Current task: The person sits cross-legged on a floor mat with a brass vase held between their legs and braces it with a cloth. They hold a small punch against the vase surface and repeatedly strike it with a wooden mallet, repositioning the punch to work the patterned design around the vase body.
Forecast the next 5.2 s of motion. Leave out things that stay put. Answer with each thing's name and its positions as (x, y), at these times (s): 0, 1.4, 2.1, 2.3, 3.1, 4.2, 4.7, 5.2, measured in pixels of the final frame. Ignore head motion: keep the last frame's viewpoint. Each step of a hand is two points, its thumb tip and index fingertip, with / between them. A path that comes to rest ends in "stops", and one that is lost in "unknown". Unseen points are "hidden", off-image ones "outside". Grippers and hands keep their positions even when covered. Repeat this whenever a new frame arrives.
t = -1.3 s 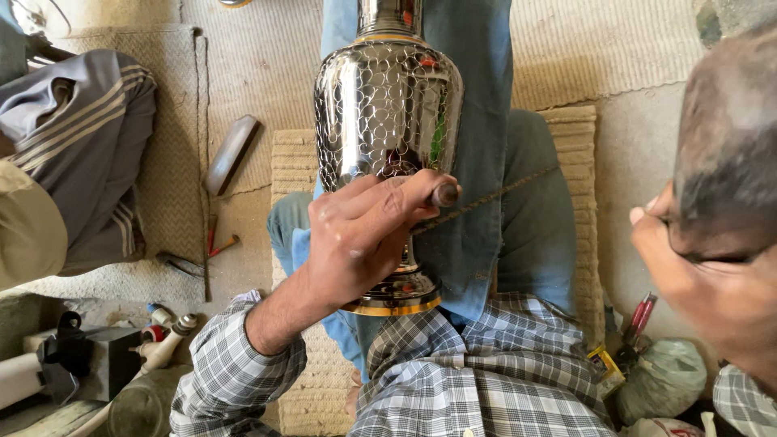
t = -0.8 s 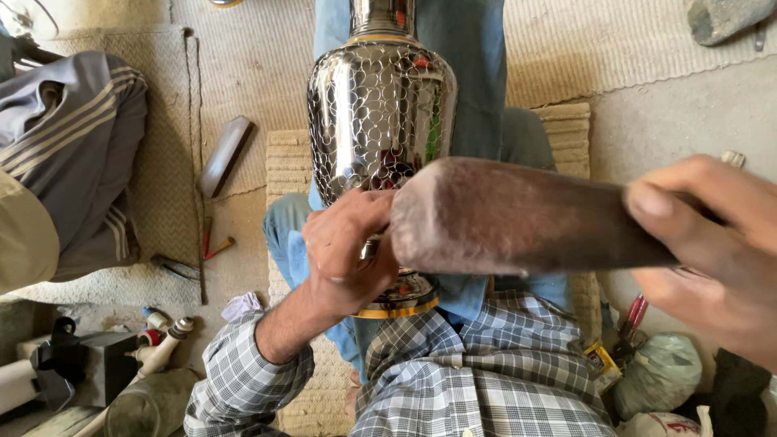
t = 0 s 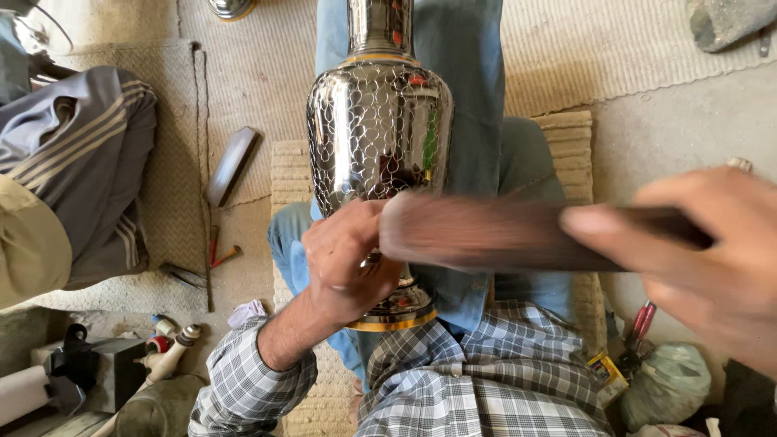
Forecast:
dark wooden mallet: (540, 234) (636, 237) (611, 234) (619, 253) (581, 261) (584, 211) (587, 163) (544, 177)
small metal punch with red band: hidden (458, 202) (486, 222) (488, 232) (491, 241) (431, 163) (407, 176) (444, 182)
left hand: (406, 228)/(395, 217) (444, 222)/(472, 178) (457, 236)/(513, 199) (455, 247)/(519, 211) (466, 251)/(523, 225) (432, 181)/(440, 128) (412, 199)/(398, 156) (423, 207)/(455, 150)
right hand: (648, 255)/(586, 204) (553, 279)/(584, 261) (549, 283)/(569, 271) (547, 289)/(569, 285) (552, 292)/(600, 256) (542, 258)/(585, 214) (585, 216)/(626, 180) (588, 231)/(587, 163)

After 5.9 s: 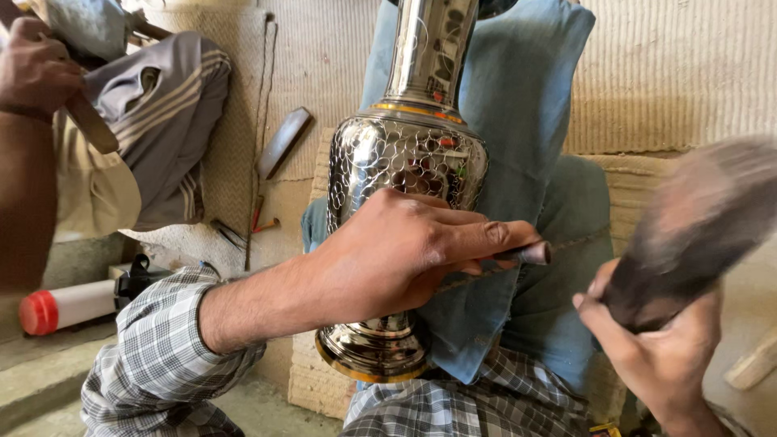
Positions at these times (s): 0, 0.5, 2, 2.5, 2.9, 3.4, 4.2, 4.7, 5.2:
dark wooden mallet: (692, 237) (584, 231) (647, 305) (665, 369) (675, 295) (588, 236) (689, 144) (759, 94) (628, 192)
small metal punch with red band: (516, 254) (485, 237) (517, 267) (511, 296) (522, 274) (486, 228) (422, 222) (405, 209) (484, 214)
left hand: (474, 276)/(536, 232) (444, 251)/(507, 220) (487, 275)/(555, 257) (478, 297)/(544, 308) (490, 277)/(546, 265) (445, 235)/(504, 205) (429, 235)/(413, 209) (426, 220)/(401, 186) (450, 229)/(501, 190)
right hand: (588, 296)/(612, 279) (617, 276)/(645, 250) (557, 323)/(598, 312) (564, 330)/(596, 326) (573, 322)/(611, 308) (621, 289)/(655, 249) (662, 264)/(667, 175) (670, 253)/(692, 162) (651, 261)/(700, 180)

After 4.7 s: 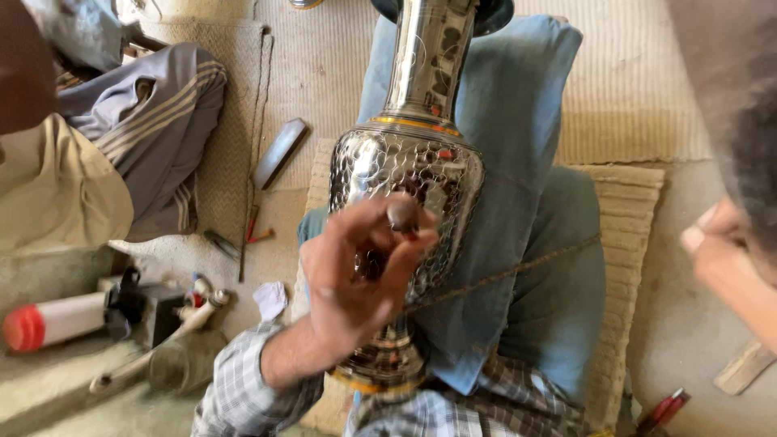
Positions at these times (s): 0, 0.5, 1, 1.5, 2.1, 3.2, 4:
dark wooden mallet: (738, 109) (617, 201) (621, 269) (668, 328) (630, 194) outside (577, 180)
small metal punch with red band: (403, 220) (481, 224) (518, 258) (522, 278) (478, 216) (479, 213) (407, 229)
left hand: (423, 230)/(399, 197) (447, 239)/(496, 200) (481, 279)/(560, 246) (491, 285)/(555, 283) (444, 239)/(485, 188) (451, 242)/(486, 184) (427, 231)/(394, 192)
right hand: (659, 260)/(678, 173) (641, 268)/(686, 190) (585, 312)/(641, 267) (590, 320)/(623, 307) (650, 269)/(674, 206) (703, 236)/(726, 210) (720, 206)/(627, 148)

